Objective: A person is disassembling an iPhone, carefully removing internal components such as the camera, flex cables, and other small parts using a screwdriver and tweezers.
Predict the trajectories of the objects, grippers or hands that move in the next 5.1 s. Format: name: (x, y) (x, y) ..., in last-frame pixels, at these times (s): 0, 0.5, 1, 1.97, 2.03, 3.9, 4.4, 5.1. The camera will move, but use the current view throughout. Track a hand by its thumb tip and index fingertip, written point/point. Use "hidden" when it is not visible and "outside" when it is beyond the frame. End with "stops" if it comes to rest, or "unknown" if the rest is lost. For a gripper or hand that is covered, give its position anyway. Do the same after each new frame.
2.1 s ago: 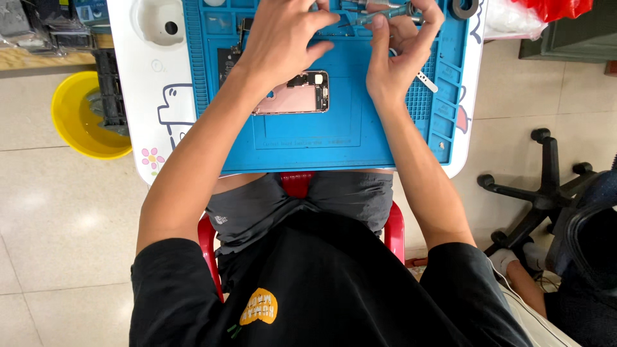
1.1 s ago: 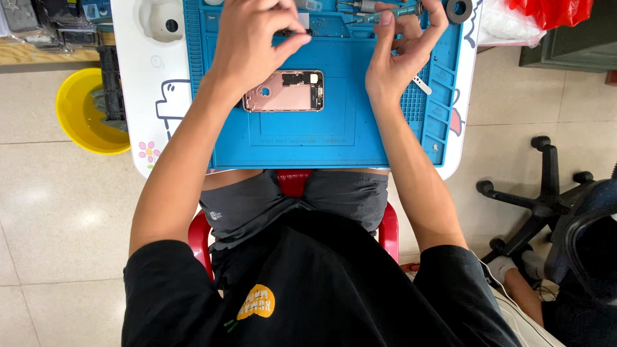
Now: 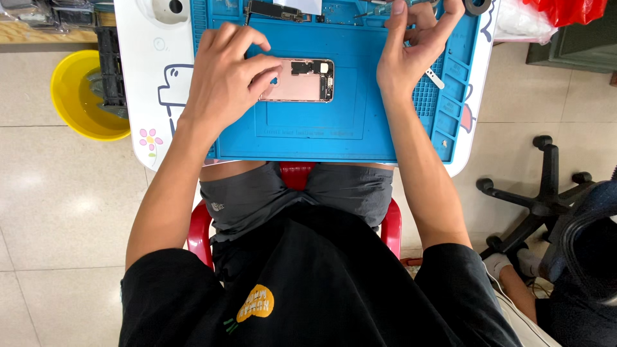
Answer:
left hand: (277, 67)/(273, 64) (282, 56)/(273, 62) (271, 58)/(264, 69) (262, 57)/(251, 64) (263, 57)/(252, 64) (334, 18)/(325, 26) (319, 73)/(320, 59) (317, 60)/(312, 63)

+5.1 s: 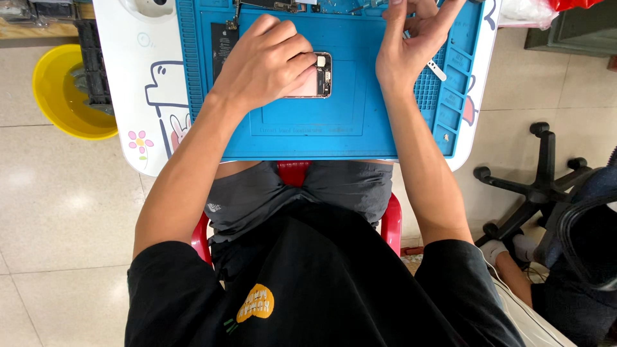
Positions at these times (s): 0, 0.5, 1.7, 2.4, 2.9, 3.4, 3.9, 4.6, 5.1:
left hand: (312, 54)/(308, 58) (313, 58)/(309, 58) (320, 67)/(308, 56) (314, 68)/(302, 59) (315, 69)/(306, 58) (312, 68)/(302, 59) (314, 71)/(304, 62) (317, 66)/(317, 61) (313, 64)/(317, 57)

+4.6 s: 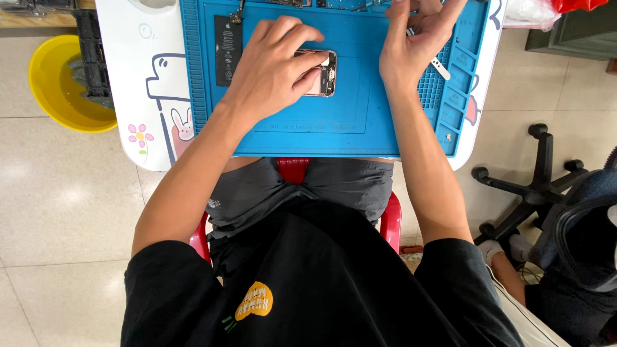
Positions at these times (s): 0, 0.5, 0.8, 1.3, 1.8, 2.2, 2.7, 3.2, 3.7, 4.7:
small black and silver phone module: (326, 60) (323, 60) (322, 58) (321, 55) (314, 31) (315, 34) (317, 41) (354, 0) outside outside
light blue precision screwdriver: (380, 2) (376, 4) (375, 3) (376, 2) (343, 16) (358, 45) (330, 40) stops
left hand: (320, 63)/(321, 58) (316, 61)/(320, 54) (320, 59)/(319, 56) (322, 47)/(316, 48) (304, 25)/(310, 24) (305, 29)/(312, 27) (318, 36)/(318, 37) (310, 31)/(313, 27) stops
right hand: outside outside outside outside (348, 27)/outside (347, 47)/(355, 42) (323, 34)/(319, 28) (363, 1)/(364, 8) outside outside/(344, 5)

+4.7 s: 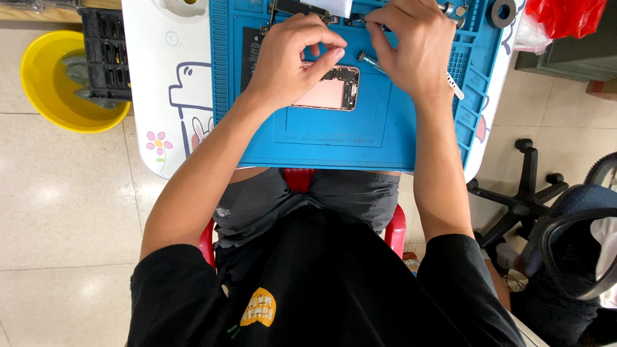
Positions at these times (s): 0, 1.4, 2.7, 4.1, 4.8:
small black and silver phone module: (359, 18) (373, 12) (360, 20) (370, 10) (370, 10)
curved tweezers with perforated handle: (450, 82) (450, 82) (450, 82) (441, 73) (423, 26)
left hand: (344, 50)/(345, 49) (344, 50)/(343, 49) (342, 51)/(343, 51) (327, 38)/(326, 24) (330, 39)/(330, 26)
right hand: (372, 16)/(372, 25) (387, 9)/(385, 19) (378, 15)/(373, 22) (442, 73)/(443, 74) (433, 21)/(428, 20)

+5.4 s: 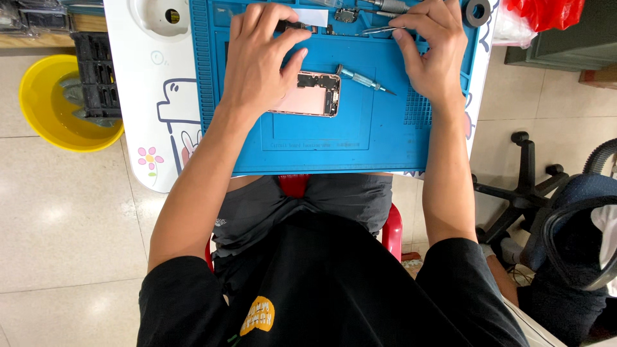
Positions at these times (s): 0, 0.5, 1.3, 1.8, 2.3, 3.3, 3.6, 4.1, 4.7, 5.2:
small black and silver phone module: (345, 15) (345, 15) (345, 15) (345, 15) (345, 15) (343, 11) (340, 10) (341, 3) stops
curved tweezers with perforated handle: (389, 29) (395, 16) stops
straight metal tweezers: hidden (417, 2) outside outside outside (395, 29) (398, 26) (384, 25) (359, 45) (370, 39)
left hand: (307, 46)/(305, 34) (306, 47)/(303, 35) (305, 48)/(303, 34) (305, 49)/(304, 35) (305, 51)/(304, 33) (338, 5)/(334, 7) (334, 5)/(332, 4) outside/(329, 0) stops
right hand: (397, 24)/(394, 23) (416, 3)/outside outside outside (420, 7)/outside (386, 29)/(394, 29) (386, 21)/(387, 25) (367, 19)/(367, 23) (341, 34)/(349, 41) (354, 31)/(358, 37)

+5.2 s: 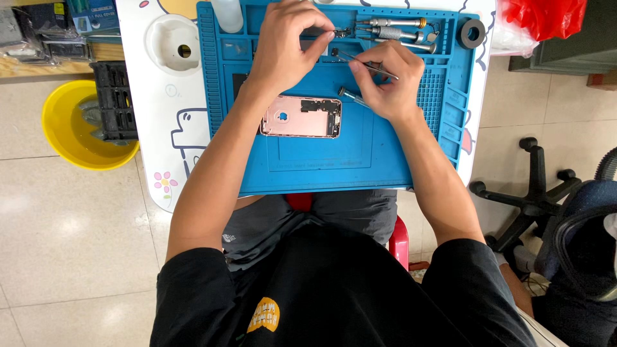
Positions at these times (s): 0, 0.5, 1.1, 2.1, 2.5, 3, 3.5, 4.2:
small black and silver phone module: (343, 33) (343, 34) (345, 35) (345, 37) (346, 38) (344, 48) (342, 55) (338, 52)
straight metal tweezers: (369, 67) (365, 62) (363, 62) (366, 60) (368, 59) (372, 59) (384, 56) (379, 58)
left hand: (335, 31)/(331, 33) (335, 30)/(331, 37) (338, 31)/(334, 37) (337, 32)/(332, 39) (337, 34)/(333, 41) (340, 39)/(336, 45) (338, 47)/(335, 55) (332, 52)/(327, 57)
right hand: (354, 60)/(358, 65) (348, 59)/(351, 58) (347, 62)/(350, 60) (354, 61)/(355, 58) (356, 59)/(357, 57) (359, 57)/(362, 59) (373, 55)/(374, 57) (367, 56)/(369, 59)

